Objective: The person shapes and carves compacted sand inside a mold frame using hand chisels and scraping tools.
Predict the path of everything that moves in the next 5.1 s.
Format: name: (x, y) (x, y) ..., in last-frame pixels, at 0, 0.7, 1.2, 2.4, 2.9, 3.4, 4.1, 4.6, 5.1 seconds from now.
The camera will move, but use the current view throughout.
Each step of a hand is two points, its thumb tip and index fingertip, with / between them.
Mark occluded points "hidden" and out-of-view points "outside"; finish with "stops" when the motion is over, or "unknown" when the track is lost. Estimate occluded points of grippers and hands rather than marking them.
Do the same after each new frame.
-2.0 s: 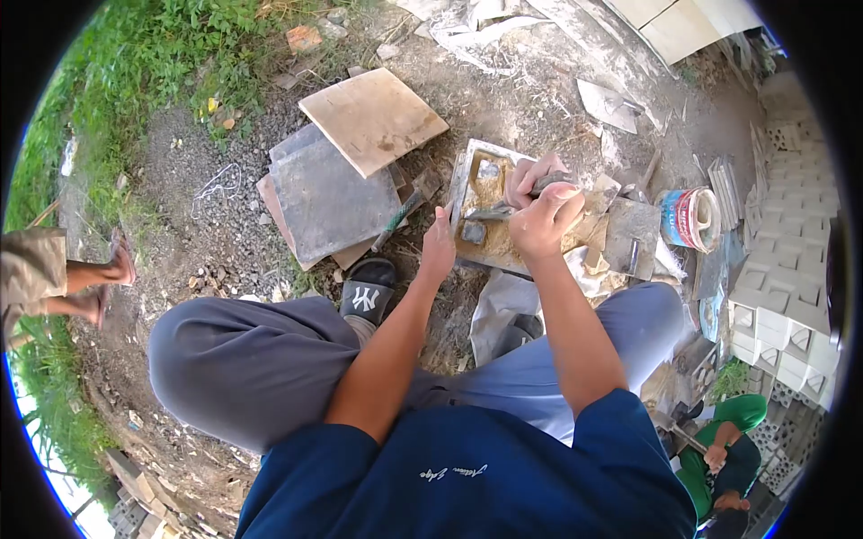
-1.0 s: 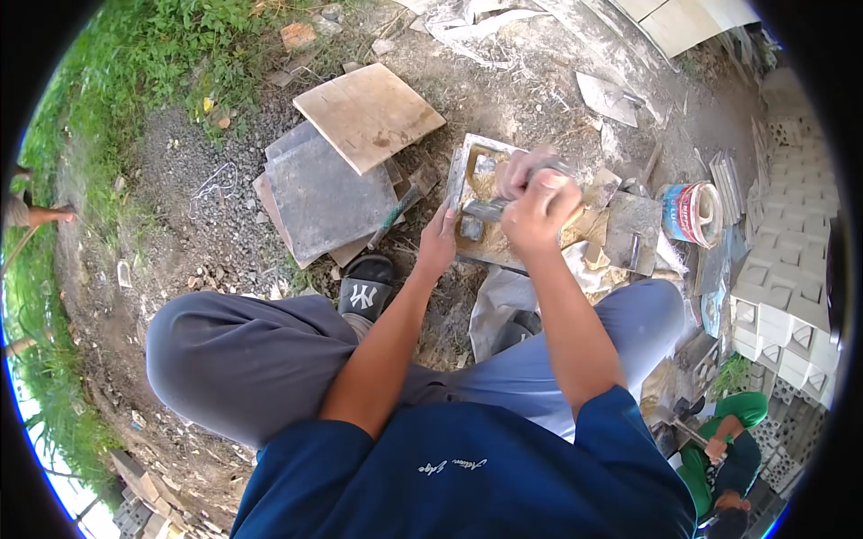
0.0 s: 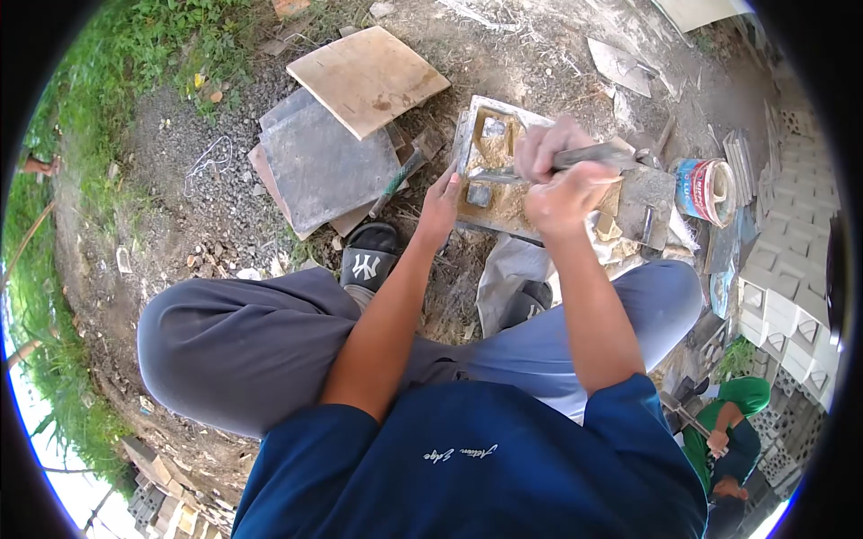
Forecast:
flat metal chisel bar: (556, 163) (529, 161) (535, 169) (542, 140) (450, 174) (466, 190) (474, 197) (463, 197) (455, 205)
left hand: (458, 172)/(462, 162) (458, 170)/(460, 159) (458, 174)/(462, 162) (566, 126)/(554, 158) (478, 137)/(475, 184) (497, 155)/(482, 194) (504, 161)/(487, 198) (503, 162)/(484, 196) (498, 163)/(477, 199)
right hand: (590, 175)/(529, 162) (571, 175)/(520, 168) (559, 176)/(520, 174) (641, 159)/(612, 146) (571, 175)/(574, 186) (574, 172)/(576, 187) unknown

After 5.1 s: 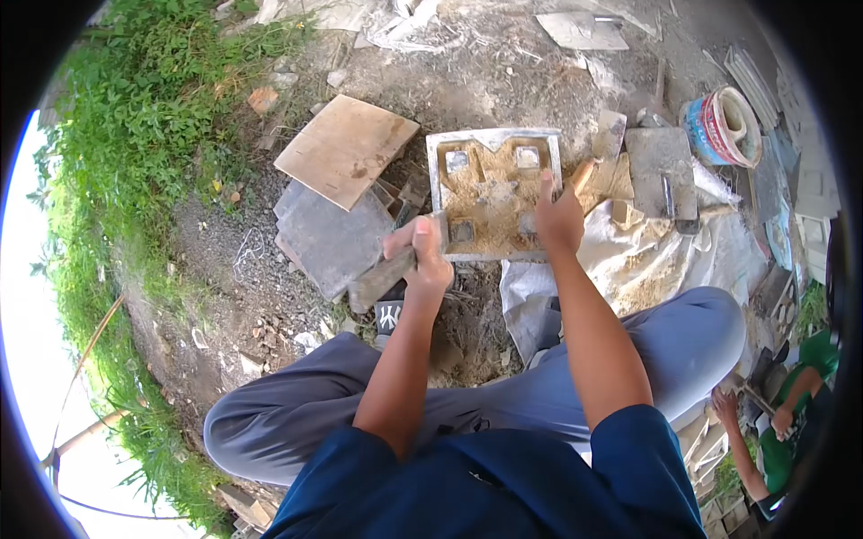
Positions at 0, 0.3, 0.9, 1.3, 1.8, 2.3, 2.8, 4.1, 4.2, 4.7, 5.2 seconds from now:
flat metal chisel bar: (394, 268) (411, 250) (392, 270) (410, 248) (327, 228) (390, 202) (420, 209) (418, 214) (422, 194) (434, 226) (435, 237)
left hand: (421, 216)/(420, 253) (428, 215)/(423, 250) (425, 213)/(426, 244) (424, 214)/(422, 248) (291, 259)/(352, 210) (387, 191)/(415, 211) (441, 171)/(447, 215) (436, 172)/(441, 218) (434, 164)/(439, 211) (442, 185)/(450, 225) (440, 192)/(449, 231)
right hand: (547, 175)/(567, 187) (534, 183)/(562, 167) (486, 226)/(482, 183) (488, 227)/(483, 185) (494, 221)/(493, 182) (519, 209)/(531, 182) (519, 209)/(531, 182) stops

